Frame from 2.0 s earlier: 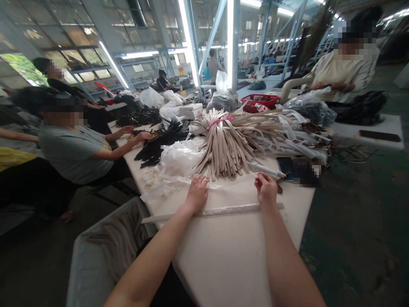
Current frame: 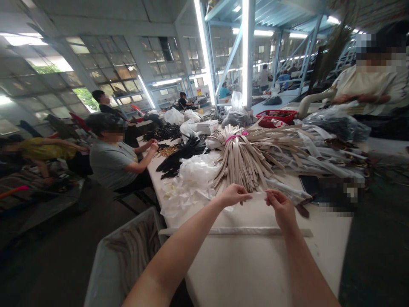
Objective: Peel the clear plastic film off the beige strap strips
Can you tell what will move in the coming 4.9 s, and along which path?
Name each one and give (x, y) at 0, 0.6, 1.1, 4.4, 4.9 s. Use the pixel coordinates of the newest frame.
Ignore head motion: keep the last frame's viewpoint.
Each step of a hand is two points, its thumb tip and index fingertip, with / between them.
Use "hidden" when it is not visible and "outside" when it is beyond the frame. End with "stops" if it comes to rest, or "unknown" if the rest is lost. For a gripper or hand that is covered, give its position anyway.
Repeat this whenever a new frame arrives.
clear plastic sleeve: (227, 207) (222, 194) (216, 202) (202, 217) (194, 212)
left hand: (253, 198)/(248, 200) (221, 196)/(218, 197) (180, 206)/(176, 209) unknown
right hand: (269, 194)/(268, 192) (285, 191)/(284, 189) (264, 194)/(265, 190) (262, 216)/(259, 213) (251, 210)/(253, 213)

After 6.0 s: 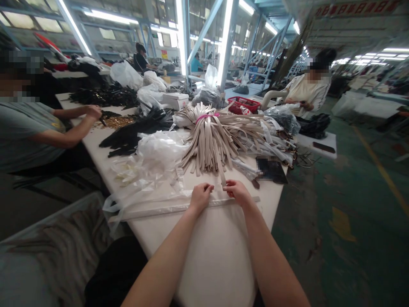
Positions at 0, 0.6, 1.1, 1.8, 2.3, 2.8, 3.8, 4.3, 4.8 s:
right hand: (223, 189)/(223, 185) (221, 187)/(222, 186) (221, 186)/(222, 186) (220, 185)/(223, 188) (220, 184)/(222, 184) stops

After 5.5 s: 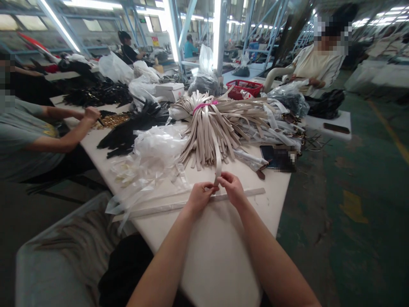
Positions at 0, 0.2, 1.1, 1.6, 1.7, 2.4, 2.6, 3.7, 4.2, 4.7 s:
clear plastic sleeve: (158, 195) (158, 195) (157, 212) (159, 209) (159, 209) (159, 209) (160, 209) (174, 207) (185, 205) (183, 201)
beige strap strip: (217, 153) (221, 153) (265, 179) (256, 188) (255, 188) (212, 199) (192, 204) (183, 207) (188, 204) (184, 200)
left hand: (218, 188)/(220, 189) (219, 190)/(218, 193) (219, 197)/(219, 197) (222, 198)/(222, 196) (222, 198)/(221, 197) (222, 197)/(221, 195) (222, 197)/(222, 196) (223, 198)/(223, 199) (216, 209)/(214, 199) (182, 201)/(183, 198)
right hand: (219, 179)/(218, 177) (225, 176)/(226, 176) (230, 195)/(231, 196) (249, 190)/(243, 191) (256, 189)/(250, 193) (240, 189)/(240, 191) (241, 190)/(240, 192) (234, 196)/(234, 196) (251, 187)/(258, 183) (187, 186)/(189, 186)

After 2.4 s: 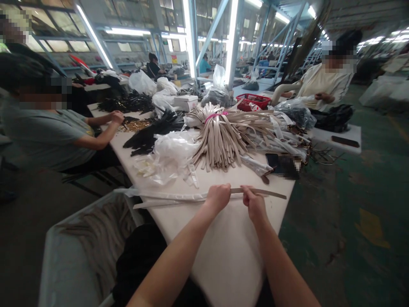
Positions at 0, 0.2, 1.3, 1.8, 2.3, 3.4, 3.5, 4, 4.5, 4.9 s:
clear plastic sleeve: (176, 197) (177, 197) (187, 197) (197, 196) (196, 193) stops
beige strap strip: (220, 193) (203, 196) (195, 198) (200, 196) (197, 192) stops
clear plastic sleeve: hidden hidden hidden hidden (190, 173) (194, 161) stops
beige strap strip: hidden hidden hidden hidden hidden hidden (222, 154) (223, 153) (218, 165) (222, 163)
left hand: (229, 193)/(228, 192) (229, 193)/(229, 193) (230, 195)/(229, 196) (223, 202)/(221, 194) (195, 193)/(195, 191) (208, 169)/(209, 172) stops
right hand: (245, 186)/(245, 189) (246, 187)/(245, 190) (239, 192)/(240, 194) (255, 187)/(261, 184) (199, 183)/(200, 183) (223, 167)/(225, 170) (223, 168)/(227, 169) (225, 168)/(225, 167) (215, 192)/(210, 189) (218, 173)/(216, 176)

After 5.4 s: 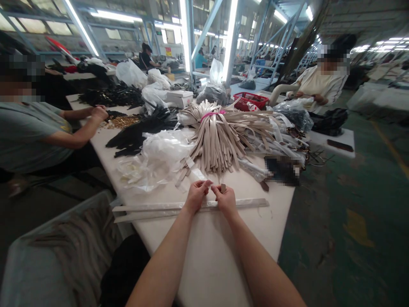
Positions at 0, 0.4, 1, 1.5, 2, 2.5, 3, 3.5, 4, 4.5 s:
left hand: (211, 182)/(212, 186) (214, 185)/(214, 189) (211, 182)/(213, 187) (210, 182)/(211, 189) (211, 183)/(211, 189) (202, 179)/(202, 181) (202, 179)/(202, 182) (203, 179)/(203, 182) (209, 183)/(209, 187) (210, 182)/(212, 186)

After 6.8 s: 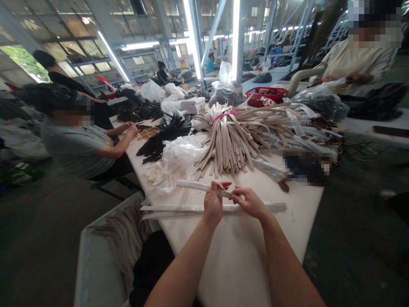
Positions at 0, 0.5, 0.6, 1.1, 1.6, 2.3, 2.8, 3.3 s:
clear plastic sleeve: (189, 184) (188, 188) (191, 190) (189, 196) (190, 195) (197, 196) (188, 184) (192, 200)
beige strap strip: (238, 197) (233, 199) (232, 200) (227, 200) (228, 197) (228, 201) (234, 186) (224, 195)
left hand: (216, 184)/(225, 191) (222, 188)/(234, 195) (225, 190)/(236, 196) (226, 191)/(238, 195) (220, 189)/(233, 191) (236, 194)/(239, 185) (159, 176)/(165, 172) (127, 203)/(134, 201)
right hand: (231, 196)/(233, 204) (229, 199)/(230, 205) (229, 200)/(231, 206) (232, 200)/(234, 208) (235, 199)/(236, 205) (240, 204)/(235, 206) (262, 189)/(263, 197) (249, 193)/(251, 199)

